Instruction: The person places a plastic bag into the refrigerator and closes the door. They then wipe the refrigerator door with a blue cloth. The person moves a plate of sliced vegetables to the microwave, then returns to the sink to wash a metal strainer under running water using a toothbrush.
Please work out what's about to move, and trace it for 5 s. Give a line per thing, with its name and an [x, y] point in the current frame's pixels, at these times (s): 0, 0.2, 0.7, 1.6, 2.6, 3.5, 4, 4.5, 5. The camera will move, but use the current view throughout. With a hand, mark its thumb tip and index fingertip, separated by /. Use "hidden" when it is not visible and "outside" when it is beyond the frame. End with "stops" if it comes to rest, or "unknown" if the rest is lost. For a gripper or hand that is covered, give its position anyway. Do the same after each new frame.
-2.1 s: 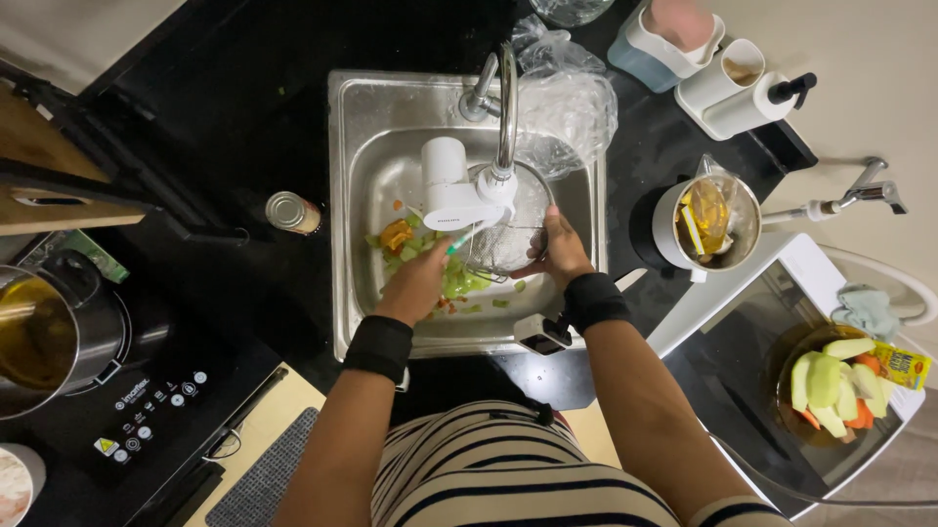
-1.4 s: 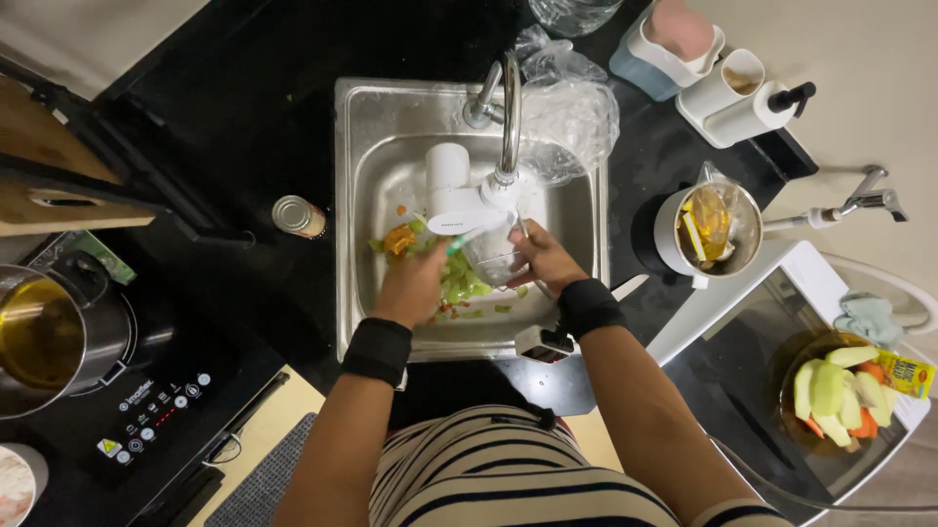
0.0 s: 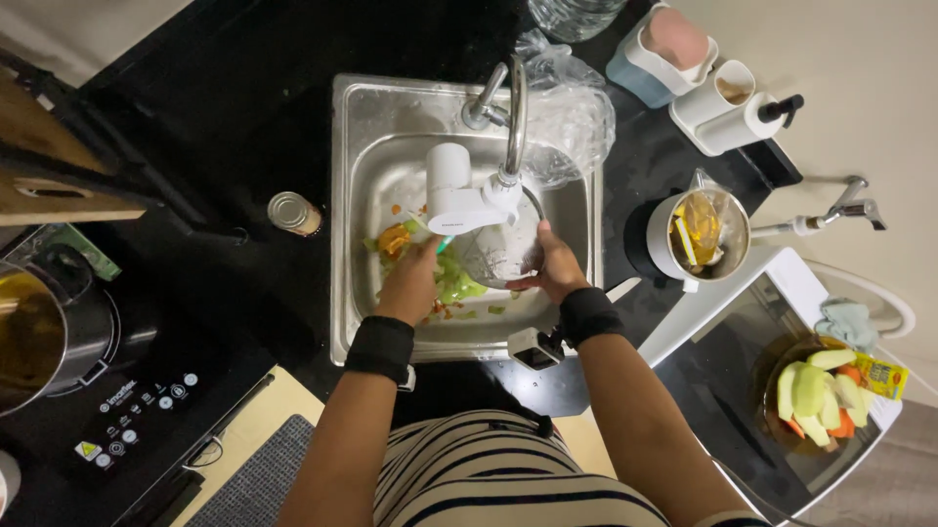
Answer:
green and white toothbrush: [444, 243] [448, 241] [465, 243] [459, 240] [448, 237] [458, 236] [449, 235] [462, 234] [476, 239]
left hand: [424, 269]/[440, 232] [422, 269]/[446, 232] [436, 270]/[451, 242] [424, 267]/[448, 235] [419, 257]/[442, 229] [426, 260]/[447, 231] [428, 259]/[441, 220] [433, 260]/[451, 232] [444, 265]/[462, 239]
right hand: [544, 222]/[526, 244] [549, 216]/[526, 228] [510, 244]/[509, 260] [509, 235]/[500, 243] [504, 239]/[499, 240] [513, 245]/[508, 255] [521, 234]/[507, 240] [524, 248]/[518, 246] [546, 228]/[530, 243]

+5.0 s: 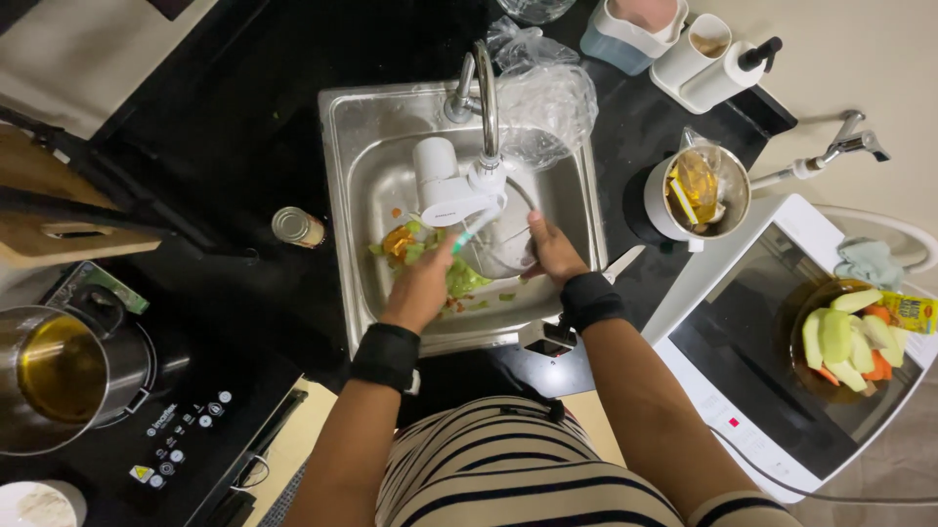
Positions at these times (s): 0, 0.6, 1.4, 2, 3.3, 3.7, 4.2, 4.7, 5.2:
round metal mesh strainer: [500, 231] [507, 224] [532, 227] [588, 206] [723, 116] [735, 103] [739, 100] [679, 128] [624, 205]
green and white toothbrush: [467, 234] [453, 233] [474, 229] [579, 147] hidden [731, 1] outside stops
left hand: [440, 264]/[454, 236] [429, 264]/[442, 226] [437, 265]/[452, 229] [539, 171]/[545, 150] outside outside outside [620, 101]/[598, 75] [515, 178]/[502, 153]
right hand: [535, 213]/[523, 232] [562, 213]/[534, 230] [586, 221]/[558, 227] [652, 210]/[610, 209] [787, 142]/[737, 127] [799, 129]/[753, 114] [806, 123]/[751, 111] [725, 147]/[709, 132] [671, 225]/[658, 200]

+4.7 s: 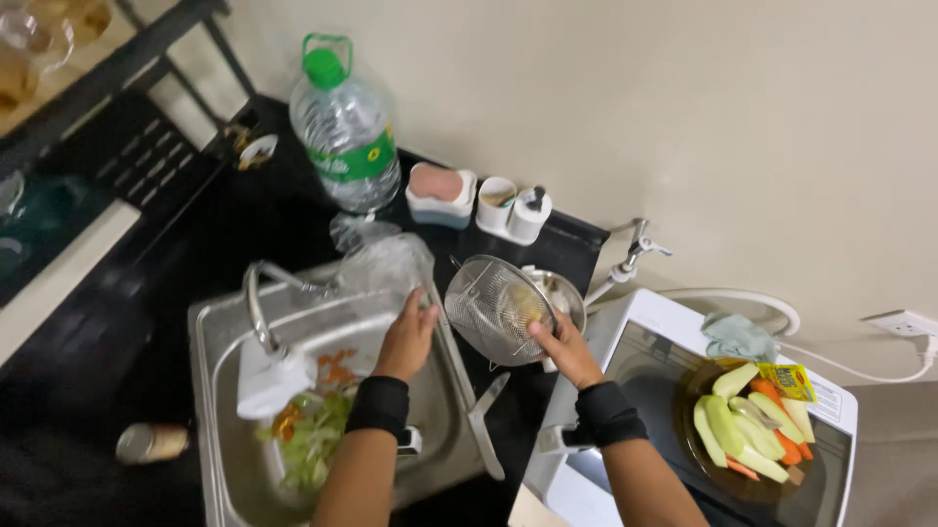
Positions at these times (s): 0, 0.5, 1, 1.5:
round metal mesh strainer: [500, 310] [461, 397] [406, 454] outside
left hand: [434, 307]/[419, 286] [367, 393]/[357, 369] [381, 509]/[363, 445] outside/[215, 524]
right hand: [536, 320]/[532, 303] [502, 409]/[495, 382] [439, 431]/[431, 421] [336, 508]/[326, 464]

